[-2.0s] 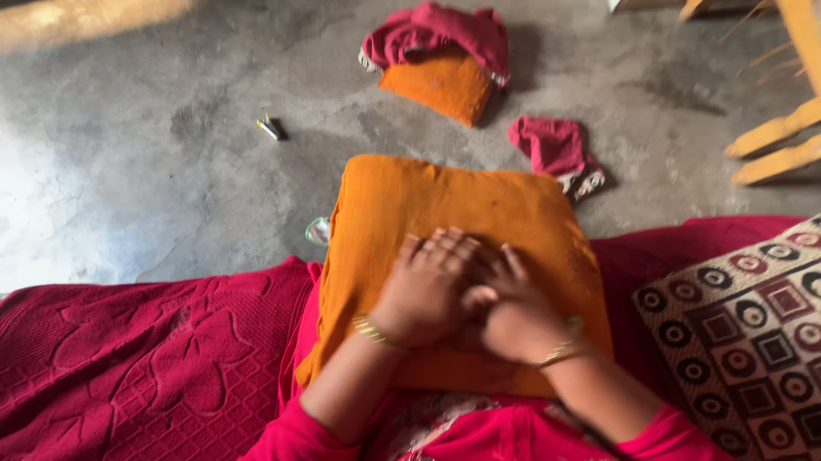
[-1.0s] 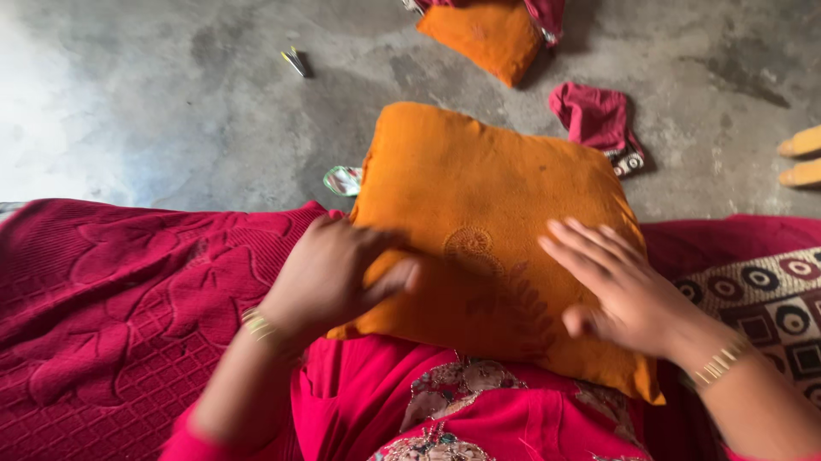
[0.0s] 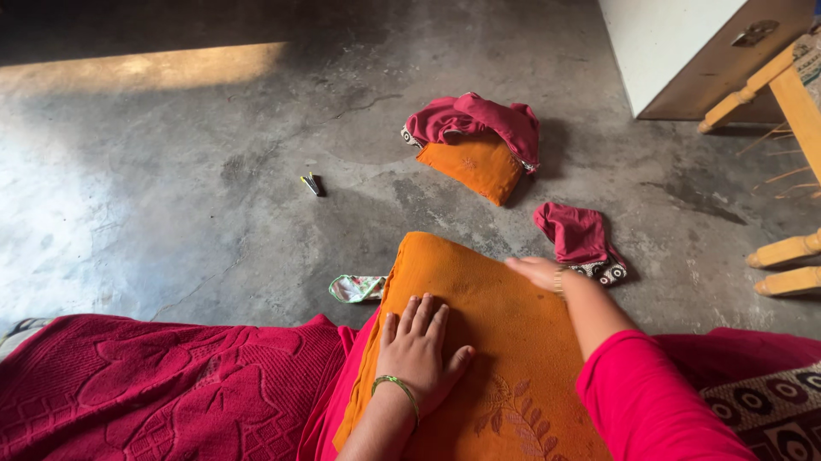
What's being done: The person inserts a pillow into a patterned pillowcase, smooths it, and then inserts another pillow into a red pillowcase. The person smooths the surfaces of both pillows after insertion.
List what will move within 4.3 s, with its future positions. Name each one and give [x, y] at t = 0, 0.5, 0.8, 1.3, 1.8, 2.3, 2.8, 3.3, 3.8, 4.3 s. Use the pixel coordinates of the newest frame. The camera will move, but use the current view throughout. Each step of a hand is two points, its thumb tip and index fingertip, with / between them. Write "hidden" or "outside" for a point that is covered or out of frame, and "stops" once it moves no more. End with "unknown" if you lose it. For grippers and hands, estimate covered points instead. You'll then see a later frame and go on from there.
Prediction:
orange embroidered pillow: [481, 365] [490, 363] [492, 363] [491, 361] [496, 360] [500, 358] [492, 366] [487, 359] [481, 356] [495, 360]
left hand: [469, 350]/[440, 303] [463, 347]/[437, 298] [461, 345]/[434, 301] [461, 348]/[434, 301] [461, 344]/[434, 298] [477, 339]/[446, 294] [540, 352]/[520, 305] [530, 340]/[513, 299] stops
right hand: [508, 262]/[512, 266] [507, 340]/[495, 300] [577, 293]/[577, 273] [537, 368]/[540, 322] [524, 438]/[522, 371] [574, 409]/[584, 363] [623, 393]/[630, 354] [545, 289]/[543, 263] [578, 269]/[573, 295] [625, 239]/[625, 249]

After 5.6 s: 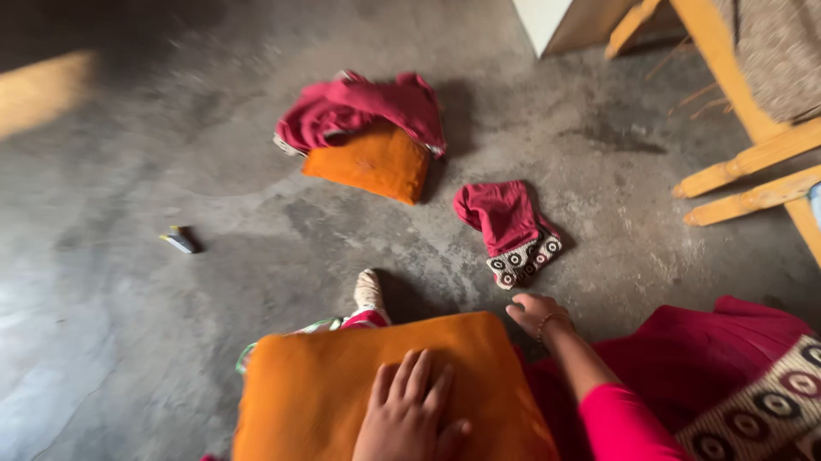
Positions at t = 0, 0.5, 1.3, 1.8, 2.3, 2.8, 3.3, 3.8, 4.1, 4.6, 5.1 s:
orange embroidered pillow: [391, 410] [418, 435] [389, 425] [420, 397] [506, 437] [453, 446] [454, 397] [430, 379] [421, 385] stops
red pillowcase with patterned front: [508, 228] [551, 181] [542, 286] [513, 248] [436, 333] [385, 373] [373, 194] [353, 272] [382, 285] [411, 266] [389, 254]
left hand: [460, 426]/[443, 373] [419, 424]/[400, 402] [390, 402]/[353, 386] [383, 257]/[384, 257] [338, 256]/[365, 239] [347, 244]/[358, 226] [358, 232]/[339, 221] [268, 252]/[290, 231] [372, 234]/[346, 202] [401, 272]/[400, 251] [310, 249]/[295, 236]
right hand: [507, 310]/[514, 299] [523, 285]/[533, 271] [613, 253]/[619, 227] [580, 170]/[540, 63] [685, 151]/[663, 140] [454, 438]/[434, 378] [509, 109]/[486, 63] [463, 270]/[445, 256] [450, 270]/[428, 262] [466, 247]/[459, 249] [506, 232]/[500, 226]

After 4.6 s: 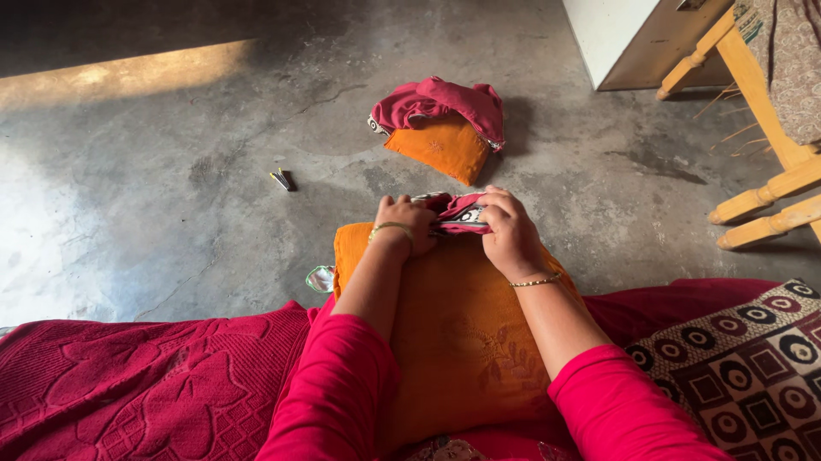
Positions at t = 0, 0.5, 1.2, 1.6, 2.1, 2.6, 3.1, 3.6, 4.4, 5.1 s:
red pillowcase with patterned front: [452, 213] [434, 206] [371, 207] [425, 225] [387, 240] [437, 226] [467, 257] [464, 272] [470, 257] [464, 268]
left hand: [432, 243]/[431, 225] [349, 216]/[336, 203] [432, 229]/[422, 220] [368, 235]/[369, 230] [317, 234]/[317, 214] [324, 251]/[321, 245] [340, 271]/[343, 261] [485, 236]/[456, 196] [432, 236]/[397, 199] [368, 259]/[339, 228]
right hand: [496, 220]/[489, 220] [534, 211]/[530, 203] [443, 239]/[432, 220] [516, 209]/[509, 201] [455, 227]/[468, 204] [542, 212]/[555, 199] [630, 300]/[620, 281] [472, 239]/[467, 237] [543, 225]/[555, 229] [581, 264]/[590, 229]

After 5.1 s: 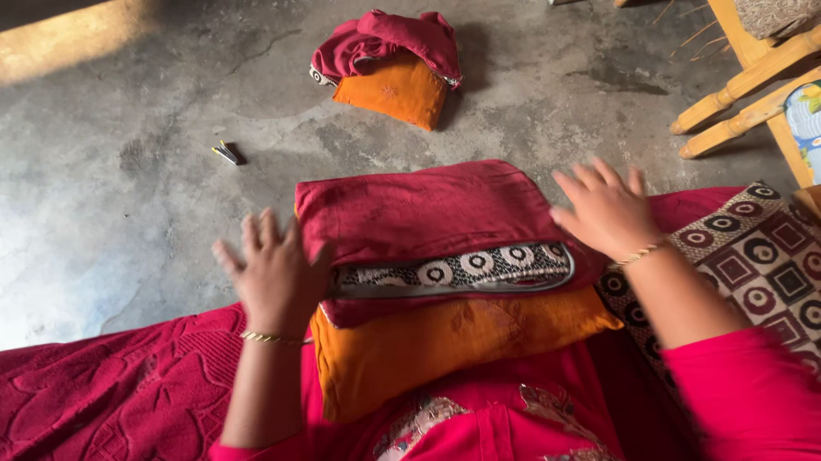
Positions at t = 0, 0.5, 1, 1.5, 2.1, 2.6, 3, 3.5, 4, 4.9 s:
red pillowcase with patterned front: [436, 237] [428, 245] [428, 238] [430, 242] [449, 258] [434, 309] [449, 291] [434, 231] [419, 169] [414, 273]
left hand: [332, 244]/[295, 215] [376, 254]/[348, 220] [443, 211]/[412, 186] [404, 235]/[376, 214] [346, 310]/[339, 304] [438, 226]/[413, 195] [365, 222]/[339, 211] [263, 73]/[266, 97] [253, 267]/[244, 242] [388, 331]/[354, 275]
right hand: [556, 214]/[562, 175] [493, 244]/[494, 211] [431, 211]/[429, 204] [534, 229]/[546, 232] [572, 241]/[563, 221] [414, 227]/[410, 188] [479, 198]/[491, 180] [529, 72]/[552, 78] [636, 198]/[618, 198] [509, 299]/[517, 250]

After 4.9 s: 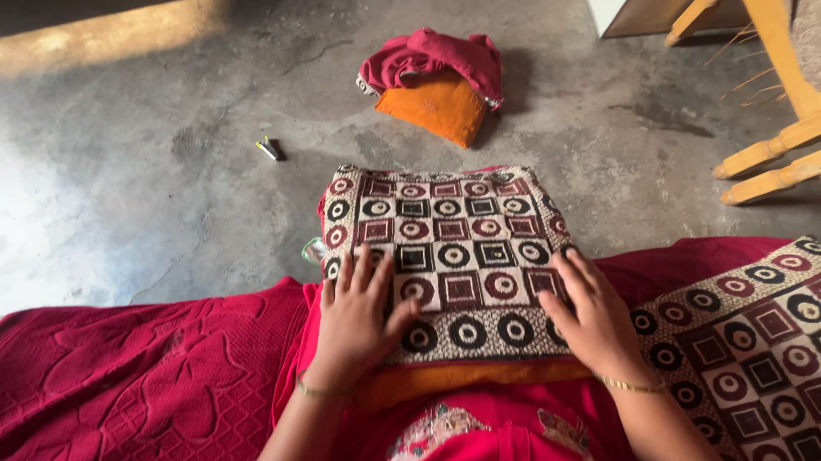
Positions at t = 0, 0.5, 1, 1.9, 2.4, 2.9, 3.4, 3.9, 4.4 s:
orange embroidered pillow: [468, 374] [468, 374] [468, 374] [468, 374] [468, 374] [468, 374] [468, 374] [468, 374] [447, 197]
red pillowcase with patterned front: [449, 262] [449, 235] [473, 191] [466, 227] [466, 150] [450, 136] [457, 176] [471, 160] [454, 173]
left hand: [418, 313]/[391, 257] [353, 295]/[353, 278] unknown
right hand: [539, 299]/[552, 254] [648, 288]/[630, 264] [588, 71]/outside [514, 230]/[526, 193] [561, 110]/[558, 110] [514, 175]/[521, 175] [517, 182]/[513, 190] [546, 164]/[550, 163] [536, 191]/[543, 193]

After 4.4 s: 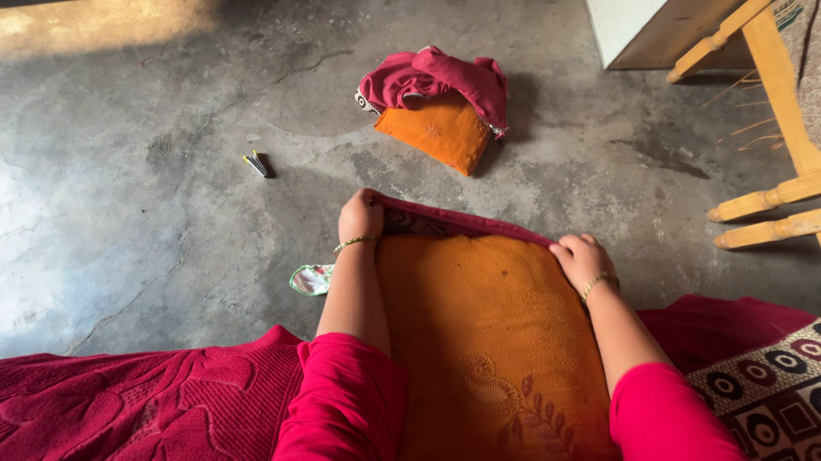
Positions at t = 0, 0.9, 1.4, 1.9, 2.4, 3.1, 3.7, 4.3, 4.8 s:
orange embroidered pillow: [490, 359] [464, 353] [464, 353] [460, 356] [462, 364] [461, 361] [479, 343] [498, 342] [532, 349]
red pillowcase with patterned front: [462, 223] [420, 222] [431, 221] [414, 225] [431, 236] [467, 242] [466, 240] [481, 231] [658, 237]
left hand: [373, 208]/[375, 199] [339, 218]/[336, 207] [338, 222]/[335, 214] [353, 262]/[352, 251] [396, 265]/[385, 261] [376, 265]/[370, 256] [358, 263]/[363, 264] [385, 311]/[377, 302] [506, 329]/[492, 280]
right hand: [552, 250]/[559, 251] [369, 247]/[388, 228] [382, 238]/[396, 222] [412, 245]/[424, 246] [462, 221]/[456, 211] [560, 261]/[567, 246] [567, 258]/[572, 249] [616, 227]/[592, 227] [686, 304]/[688, 275]

